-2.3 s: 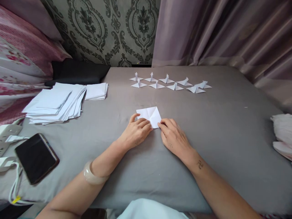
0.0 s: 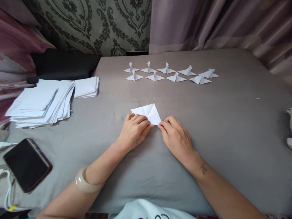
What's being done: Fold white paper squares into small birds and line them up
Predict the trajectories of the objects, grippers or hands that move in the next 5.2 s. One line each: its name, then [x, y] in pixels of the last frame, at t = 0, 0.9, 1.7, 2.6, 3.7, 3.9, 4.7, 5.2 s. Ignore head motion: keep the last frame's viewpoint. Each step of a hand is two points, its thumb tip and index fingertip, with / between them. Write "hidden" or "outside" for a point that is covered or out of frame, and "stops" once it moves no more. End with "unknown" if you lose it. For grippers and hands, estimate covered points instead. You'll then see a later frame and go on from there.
white paper square, partly folded: [149, 114] [149, 114] [149, 114] [148, 114] [148, 115] [148, 114] [152, 114] [161, 112]
left hand: [152, 125]/[151, 125] [152, 121]/[150, 123] [150, 121]/[149, 122] [151, 121]/[149, 122] [142, 117]/[140, 123] [142, 117]/[139, 121] [145, 121]/[146, 122] [149, 125]/[149, 123]
right hand: [161, 127]/[160, 128] [161, 123]/[160, 126] [162, 123]/[162, 127] [159, 125]/[152, 125] [162, 133]/[151, 128] [160, 132]/[150, 124] [159, 125]/[157, 125] [163, 128]/[157, 125]

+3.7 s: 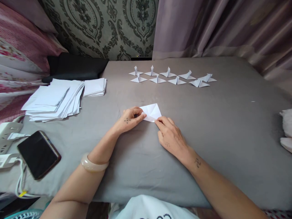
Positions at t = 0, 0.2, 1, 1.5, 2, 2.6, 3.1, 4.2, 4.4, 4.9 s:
white paper square, partly folded: [151, 113] [151, 112] [155, 112] [163, 111] [160, 110] [157, 110] [156, 110] [156, 109] [157, 110] [161, 111]
left hand: [146, 114]/[143, 120] [145, 114]/[142, 118] [148, 118]/[149, 118] [151, 122]/[151, 121] [151, 120]/[150, 122] [150, 119]/[149, 120] [149, 119]/[148, 119] [151, 123]/[162, 123] [152, 124]/[160, 123] [152, 125]/[160, 124]
right hand: [163, 129]/[153, 125] [162, 129]/[153, 122] [161, 122]/[159, 123] [164, 125]/[159, 122] [158, 121]/[158, 122] [159, 117]/[161, 120] [159, 117]/[161, 119] [159, 118]/[160, 119] [159, 116]/[164, 120] [173, 120]/[169, 118]

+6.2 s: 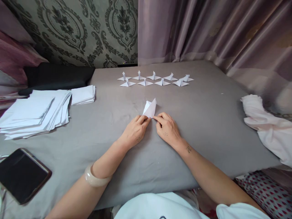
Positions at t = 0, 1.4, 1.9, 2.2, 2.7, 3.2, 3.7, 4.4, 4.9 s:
left hand: [146, 125]/[151, 119] [145, 116]/[144, 115] [142, 119]/[144, 116] [141, 119]/[143, 117] [141, 119]/[142, 119] [141, 119]/[143, 119] [141, 120]/[145, 120] [143, 116]/[143, 119] [143, 119]/[143, 121]
right hand: [159, 121]/[151, 118] [160, 121]/[152, 117] [159, 121]/[150, 119] [151, 120]/[151, 119] [148, 119]/[150, 119] [150, 118]/[152, 119] [152, 116]/[152, 119] [154, 118]/[151, 119] [158, 120]/[150, 118]

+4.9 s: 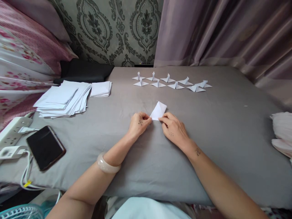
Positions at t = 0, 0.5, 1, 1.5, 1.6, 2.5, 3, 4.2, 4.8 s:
left hand: [151, 119]/[150, 121] [150, 120]/[151, 122] [150, 120]/[150, 122] [150, 120]/[150, 123] [149, 120]/[150, 122] [143, 116]/[144, 117] [153, 122]/[158, 122] [157, 126]/[156, 126] [153, 124]/[163, 114]
right hand: [165, 122]/[158, 120] [166, 126]/[159, 121] [164, 125]/[157, 121] [162, 126]/[156, 120] [161, 126]/[154, 120] [153, 129]/[149, 120] [160, 129]/[156, 122] [166, 113]/[168, 98] [165, 118]/[162, 117]

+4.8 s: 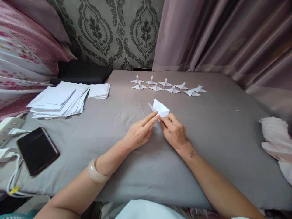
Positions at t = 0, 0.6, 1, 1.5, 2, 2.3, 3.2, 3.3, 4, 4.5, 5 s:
white paper square, partly folded: [159, 109] [153, 115] [151, 118] [150, 117] [149, 117] stops
left hand: [150, 127]/[160, 117] [150, 125]/[148, 126] [148, 123]/[148, 118] [154, 130]/[156, 126] [146, 125]/[148, 126] [154, 128]/[153, 128] [154, 126]/[152, 128] [155, 125]/[152, 128] [154, 122]/[151, 124] [154, 122]/[151, 123] [153, 125]/[152, 128]
right hand: [163, 120]/[159, 120] [168, 121]/[161, 114] [160, 126]/[156, 127] [159, 127]/[155, 124] [158, 128]/[158, 127] [161, 127]/[161, 130] [162, 126]/[161, 128] [162, 126]/[161, 127] [163, 125]/[161, 127] [164, 125]/[161, 127] [163, 126]/[157, 123]

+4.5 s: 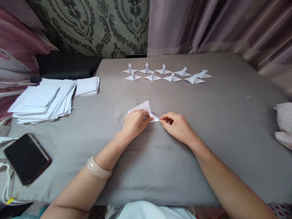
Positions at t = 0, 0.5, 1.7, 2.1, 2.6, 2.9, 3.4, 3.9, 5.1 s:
white paper square, partly folded: [145, 109] [144, 112] [145, 110] [146, 109] [146, 109] [146, 110] [146, 109] [145, 110] [151, 109]
left hand: [151, 118]/[148, 119] [150, 122]/[150, 125] [148, 117]/[147, 117] [148, 115]/[147, 115] [147, 115]/[147, 116] [147, 116]/[146, 116] [147, 117]/[146, 116] [140, 116]/[145, 112] [140, 117]/[146, 113]
right hand: [162, 121]/[160, 123] [162, 122]/[155, 119] [158, 122]/[159, 125] [159, 121]/[159, 124] [159, 123]/[160, 124] [160, 122]/[163, 124] [159, 122]/[152, 121] [151, 127]/[150, 120] [154, 120]/[150, 120]

